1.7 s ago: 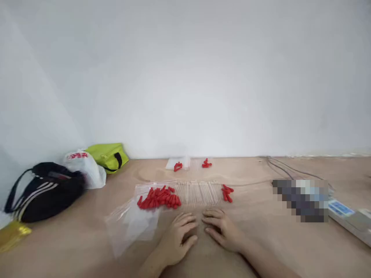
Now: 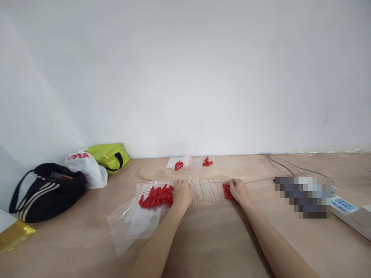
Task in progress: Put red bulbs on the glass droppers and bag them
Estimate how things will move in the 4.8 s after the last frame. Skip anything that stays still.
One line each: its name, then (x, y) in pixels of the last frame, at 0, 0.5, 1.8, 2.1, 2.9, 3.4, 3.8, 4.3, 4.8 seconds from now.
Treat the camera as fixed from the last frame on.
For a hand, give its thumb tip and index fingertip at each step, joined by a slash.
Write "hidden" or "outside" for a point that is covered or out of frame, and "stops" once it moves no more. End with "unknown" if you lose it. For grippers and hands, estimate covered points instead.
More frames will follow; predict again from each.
red rubber bulb: (230, 183) (230, 178) (206, 209) (207, 211) (207, 217) (207, 199) (233, 172) (227, 182) (227, 182)
clear glass dropper tube: (184, 191) (192, 204) (197, 209) (197, 211) (199, 217) (198, 208) (235, 185) (235, 191) (235, 191)
left hand: (188, 185)/(189, 187) (189, 210)/(196, 207) (190, 212)/(200, 210) (189, 214)/(201, 211) (190, 217)/(203, 214) (196, 213)/(199, 213) (197, 214)/(199, 211) (197, 215)/(201, 215) (186, 191)/(183, 194)
right hand: (230, 181)/(227, 185) (230, 181)/(228, 182) (204, 211)/(200, 211) (205, 213)/(201, 213) (203, 218)/(201, 220) (202, 208)/(202, 200) (228, 180)/(226, 178) (231, 185)/(231, 186) (229, 188)/(229, 189)

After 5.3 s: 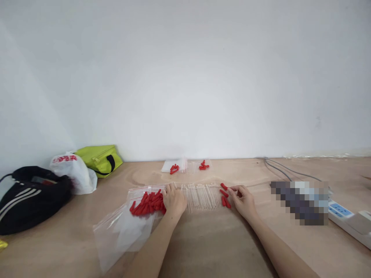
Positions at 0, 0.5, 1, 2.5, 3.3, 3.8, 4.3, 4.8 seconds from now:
red rubber bulb: (227, 195) (207, 214) (204, 221) (204, 224) (209, 220) stops
clear glass dropper tube: (179, 196) (188, 222) (194, 222) (195, 224) (197, 220) (196, 221) (197, 219) (198, 222)
left hand: (181, 194)/(179, 194) (180, 226)/(183, 227) (190, 224)/(189, 228) (194, 223)/(192, 232) (193, 218)/(195, 220) (192, 219)/(195, 224) (194, 217)/(197, 218) (195, 218)/(196, 223)
right hand: (229, 189)/(229, 191) (213, 217)/(205, 214) (206, 220)/(201, 222) (201, 226)/(200, 229) (203, 223)/(204, 222) stops

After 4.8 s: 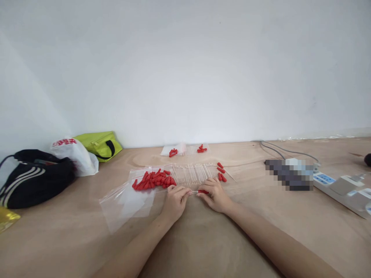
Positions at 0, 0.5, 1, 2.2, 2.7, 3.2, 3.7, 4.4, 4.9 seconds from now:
red rubber bulb: (203, 192) (215, 156) (224, 164) stops
red rubber bulb: (221, 170) (221, 170) (221, 170) (208, 181) (208, 185) (206, 191) (206, 192) (206, 194) (205, 195)
clear glass dropper tube: (194, 192) (216, 171) (230, 172) stops
clear glass dropper tube: hidden hidden hidden (186, 170) (194, 183) (195, 190) (196, 192) (197, 194) (196, 195)
left hand: (191, 191)/(192, 195) (189, 189)/(193, 186) (194, 194)/(195, 197) (192, 169)/(187, 167) (188, 185)/(190, 187) (190, 192)/(194, 193) (191, 192)/(195, 194) (191, 195)/(197, 196) (193, 196)/(199, 197)
right hand: (198, 194)/(198, 195) (213, 160)/(213, 157) (226, 165)/(227, 166) (209, 185)/(208, 185) (211, 188)/(203, 185) (206, 193)/(201, 193) (206, 194)/(202, 194) (203, 197)/(201, 199) (201, 198)/(199, 199)

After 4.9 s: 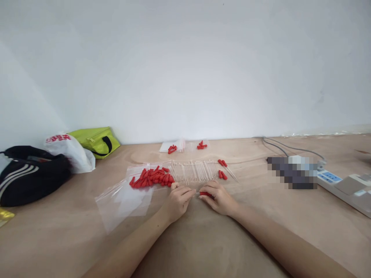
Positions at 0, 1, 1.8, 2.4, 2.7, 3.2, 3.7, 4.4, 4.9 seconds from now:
red rubber bulb: (205, 194) (231, 155) (223, 163) stops
red rubber bulb: (224, 176) (224, 176) (222, 175) (223, 174) (223, 173) (206, 192) (207, 189) (205, 196) (207, 199)
clear glass dropper tube: (196, 194) (236, 166) hidden hidden hidden (230, 174) stops
clear glass dropper tube: hidden hidden hidden (184, 168) (183, 167) (190, 195) (192, 194) (197, 196) (197, 199)
left hand: (192, 194)/(199, 196) (192, 196)/(196, 193) (187, 192)/(189, 193) (194, 166)/(190, 166) (193, 166)/(190, 165) (183, 197)/(182, 198) (188, 194)/(187, 198) (194, 195)/(194, 200) (194, 198)/(195, 204)
right hand: (200, 196)/(199, 197) (230, 155)/(233, 154) (222, 173)/(226, 177) (223, 174)/(227, 179) (224, 173)/(226, 180) (208, 192)/(211, 195) (206, 191)/(203, 193) (203, 197)/(199, 198) (203, 201)/(203, 203)

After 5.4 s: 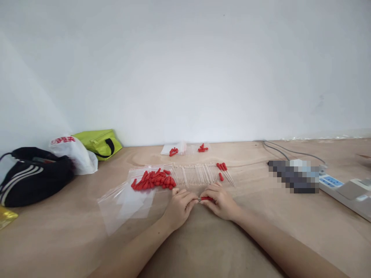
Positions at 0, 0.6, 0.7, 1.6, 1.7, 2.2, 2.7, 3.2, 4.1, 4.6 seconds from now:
red rubber bulb: (206, 198) (217, 164) (228, 159) (227, 166) stops
red rubber bulb: (221, 177) (221, 177) (221, 177) (220, 176) (220, 176) (225, 173) (206, 197) (207, 192) (204, 199) (205, 201)
clear glass dropper tube: (197, 199) (217, 180) (232, 174) hidden hidden hidden (232, 177) stops
clear glass dropper tube: hidden hidden hidden hidden (177, 175) (176, 170) (195, 199) (195, 196) (197, 199) (197, 201)
left hand: (197, 199)/(197, 204) (196, 199)/(197, 196) (195, 200)/(197, 197) (184, 177)/(181, 179) (185, 173)/(181, 176) (183, 171)/(181, 171) (190, 200)/(191, 199) (191, 195)/(189, 201) (195, 197)/(192, 205) (196, 198)/(192, 207)
right hand: (201, 201)/(200, 202) (214, 171)/(212, 171) (226, 165)/(225, 164) (219, 177)/(223, 179) (219, 177)/(224, 179) (221, 173)/(222, 178) (206, 200)/(208, 196) (208, 194)/(203, 195) (204, 200)/(199, 203) (204, 203)/(200, 203)

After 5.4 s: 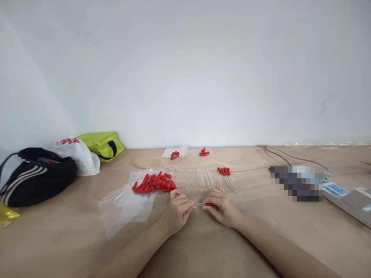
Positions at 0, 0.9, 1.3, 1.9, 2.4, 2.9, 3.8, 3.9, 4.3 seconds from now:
red rubber bulb: (210, 205) (230, 157) (227, 168) stops
red rubber bulb: hidden hidden hidden hidden hidden hidden (167, 183) (167, 182) (190, 206)
clear glass dropper tube: (199, 205) (235, 171) (232, 178) (231, 177) (231, 177) hidden hidden hidden (234, 178)
clear glass dropper tube: hidden hidden hidden hidden hidden (218, 180) (216, 181) (216, 180) (211, 197)
left hand: (194, 204)/(194, 211) (195, 207)/(197, 206) (195, 205)/(197, 207) (194, 205)/(197, 207) (194, 206)/(197, 208) (194, 206)/(197, 208) (173, 186)/(168, 186) (170, 182)/(167, 186) (187, 205)/(188, 209)
right hand: (204, 207)/(203, 208) (228, 161)/(229, 161) (225, 169)/(227, 168) (226, 176)/(225, 172) (226, 175)/(225, 171) (219, 172)/(221, 178) (215, 179)/(217, 186) (217, 177)/(218, 185) (222, 199)/(223, 203)

